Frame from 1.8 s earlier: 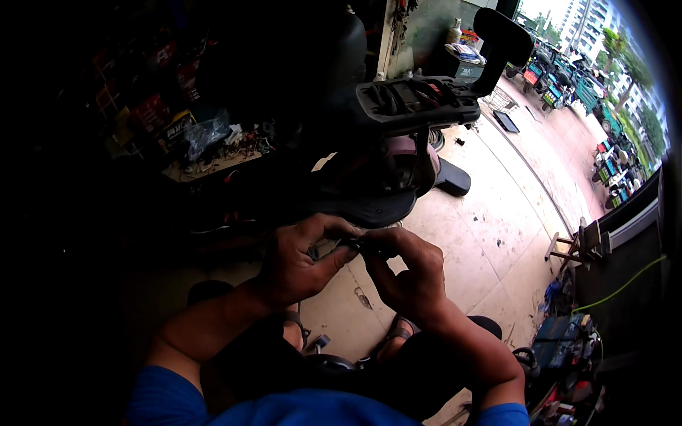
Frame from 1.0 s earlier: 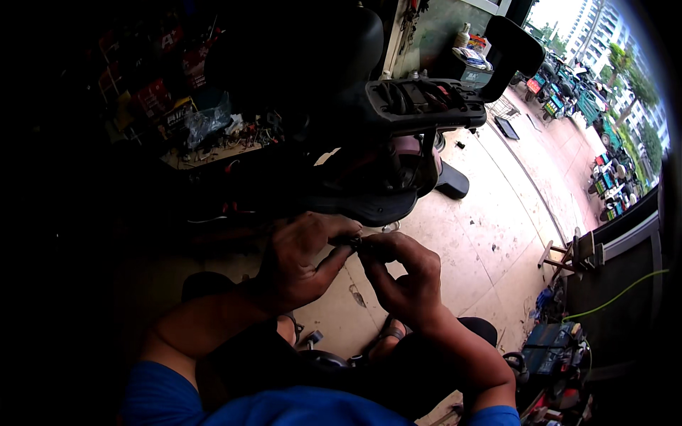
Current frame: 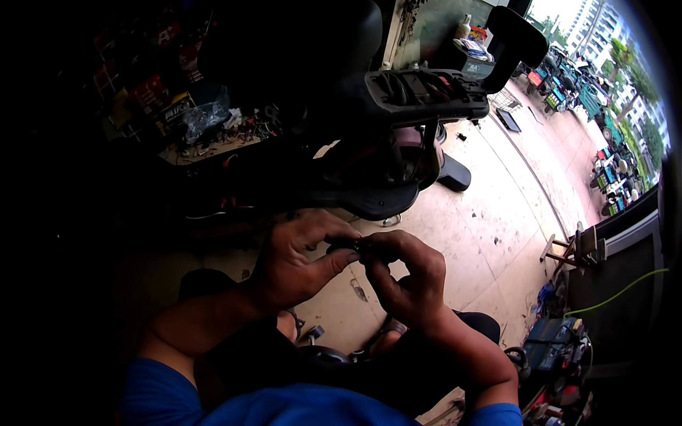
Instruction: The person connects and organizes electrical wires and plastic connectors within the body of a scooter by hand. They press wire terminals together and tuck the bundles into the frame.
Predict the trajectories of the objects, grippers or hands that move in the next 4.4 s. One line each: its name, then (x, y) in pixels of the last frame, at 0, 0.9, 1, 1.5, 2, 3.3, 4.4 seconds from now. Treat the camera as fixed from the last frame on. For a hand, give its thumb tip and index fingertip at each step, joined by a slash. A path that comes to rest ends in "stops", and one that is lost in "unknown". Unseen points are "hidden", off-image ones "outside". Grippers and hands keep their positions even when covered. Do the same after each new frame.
black key fob with ring: (343, 245) (338, 242) (338, 243) (335, 240) (348, 245) (343, 269) (342, 263)
left hand: (355, 262)/(358, 239) (345, 252)/(350, 234) (346, 252)/(351, 233) (342, 251)/(344, 235) (348, 258)/(351, 242) (343, 254)/(346, 255) (349, 258)/(354, 241)
right hand: (371, 257)/(368, 240) (364, 259)/(362, 245) (363, 260)/(363, 246) (358, 266)/(359, 244) (368, 253)/(368, 233) (360, 255)/(362, 241) (367, 253)/(364, 240)

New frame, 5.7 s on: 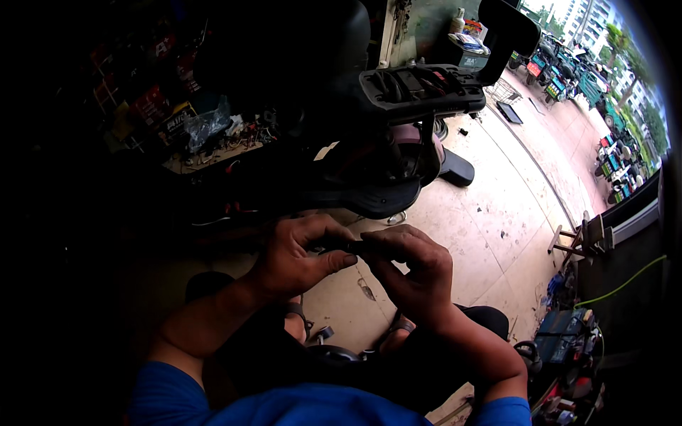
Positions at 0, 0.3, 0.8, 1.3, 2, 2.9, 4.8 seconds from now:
black key fob with ring: (341, 248) (338, 247) (340, 245) (340, 244) (334, 263) (324, 245) hidden
small dark-headed key: (362, 248) (363, 251) (364, 253) (364, 253) (360, 255) (393, 241) hidden
left hand: (352, 262)/(352, 245) (350, 259)/(349, 244) (352, 259)/(352, 240) (350, 256)/(355, 240) (351, 260)/(353, 243) (339, 218)/(341, 216) (200, 178)/(212, 168)
right hand: (368, 255)/(368, 235) (364, 256)/(362, 238) (366, 249)/(361, 237) (368, 247)/(362, 240) (372, 243)/(360, 240) (396, 238)/(391, 233) (261, 162)/(261, 153)

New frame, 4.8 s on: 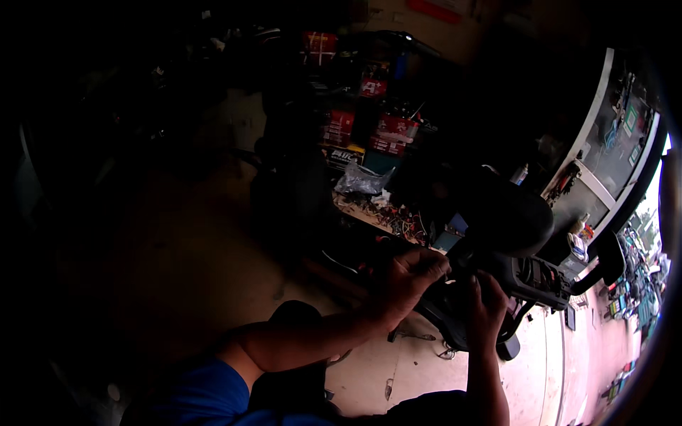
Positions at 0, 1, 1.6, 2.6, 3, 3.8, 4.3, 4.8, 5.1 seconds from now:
black key fob with ring: hidden (349, 254) (344, 246) (386, 278) (392, 283) (390, 293) (394, 285) (393, 289) (388, 291)
black-headed scooter keys on ring: hidden (329, 135) (360, 129) (401, 279) (407, 286) (412, 293) (411, 289) stops
left hand: (442, 266)/(446, 264) (352, 235)/(356, 236) (349, 227)/(353, 229) (389, 269)/(397, 267) (400, 283)/(405, 277) (400, 302)/(405, 297) (401, 292)/(406, 289) (401, 291)/(411, 276) (397, 291)/(408, 276)
right hand: (466, 280)/(464, 272) (326, 109)/(324, 113) (366, 121)/(364, 118) (408, 285)/(405, 279) (408, 288)/(407, 282) (416, 290)/(418, 283) (412, 295)/(411, 291) (411, 287)/(408, 287) (409, 289)/(406, 287)

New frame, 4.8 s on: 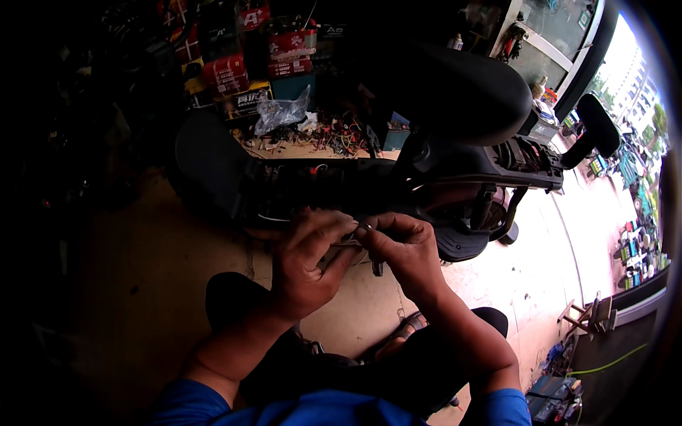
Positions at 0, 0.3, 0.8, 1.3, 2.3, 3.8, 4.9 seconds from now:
black key fob with ring: (337, 249) (332, 252) (333, 251) (338, 250) (348, 249) hidden (354, 235)
left hand: (351, 245)/(352, 223) (347, 244)/(349, 224) (346, 243)/(354, 223) (348, 242)/(365, 224) (351, 239)/(356, 226) (360, 239)/(364, 230) (347, 228)/(353, 218)
right hand: (361, 235)/(359, 234) (360, 239)/(356, 235) (364, 238)/(359, 239) (367, 237)/(365, 246) (362, 243)/(363, 232) (369, 247)/(369, 237) (371, 240)/(376, 229)

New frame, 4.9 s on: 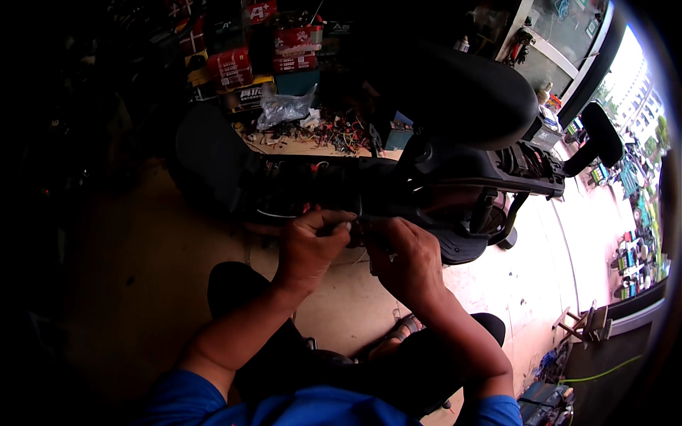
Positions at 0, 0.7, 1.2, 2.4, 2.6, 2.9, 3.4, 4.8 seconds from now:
black key fob with ring: (353, 234) (346, 222) (349, 227) hidden hidden hidden hidden (277, 196)
black-headed scooter keys on ring: (361, 225) (361, 224) (360, 229) (366, 235) (367, 236) (351, 233) (322, 227) (273, 232)
left hand: (346, 227)/(352, 217) (341, 220)/(347, 210) (343, 223)/(349, 213) (357, 235)/(356, 227) (359, 233)/(359, 228) (356, 234)/(356, 231) (320, 232)/(321, 224) (264, 226)/(258, 208)
right hand: (369, 240)/(375, 230) (377, 238)/(386, 231) (362, 241)/(372, 227) (374, 236)/(368, 226) (377, 224)/(372, 226) (360, 229)/(362, 224) (324, 229)/(318, 221) (277, 223)/(277, 219)

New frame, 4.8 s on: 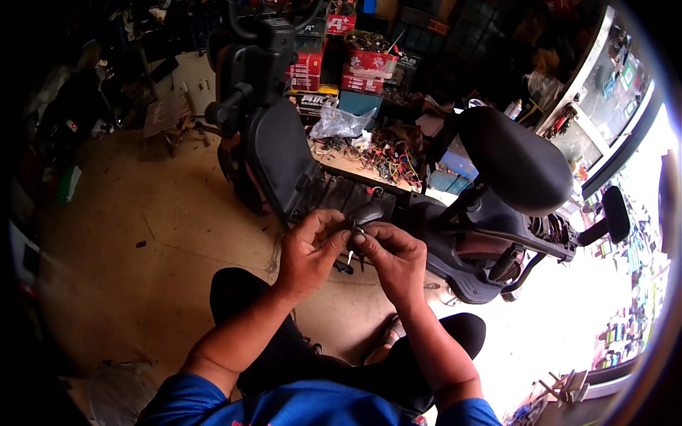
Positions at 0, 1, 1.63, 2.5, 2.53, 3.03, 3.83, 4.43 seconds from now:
black key fob with ring: (365, 214) (353, 235) (345, 165) hidden hidden hidden hidden hidden
black-headed scooter keys on ring: (354, 244) (361, 241) (354, 123) (300, 61) (300, 60) (282, 63) (277, 60) (275, 57)
left hand: (346, 237)/(343, 220) (352, 240)/(353, 222) (169, 68)/(176, 22) unknown
right hand: (361, 237)/(360, 233) (368, 239)/(366, 223) (349, 132)/(351, 130) (307, 69)/(306, 65) (307, 68)/(306, 63) (288, 70)/(286, 63) (286, 65)/(279, 59) (283, 62)/(275, 55)

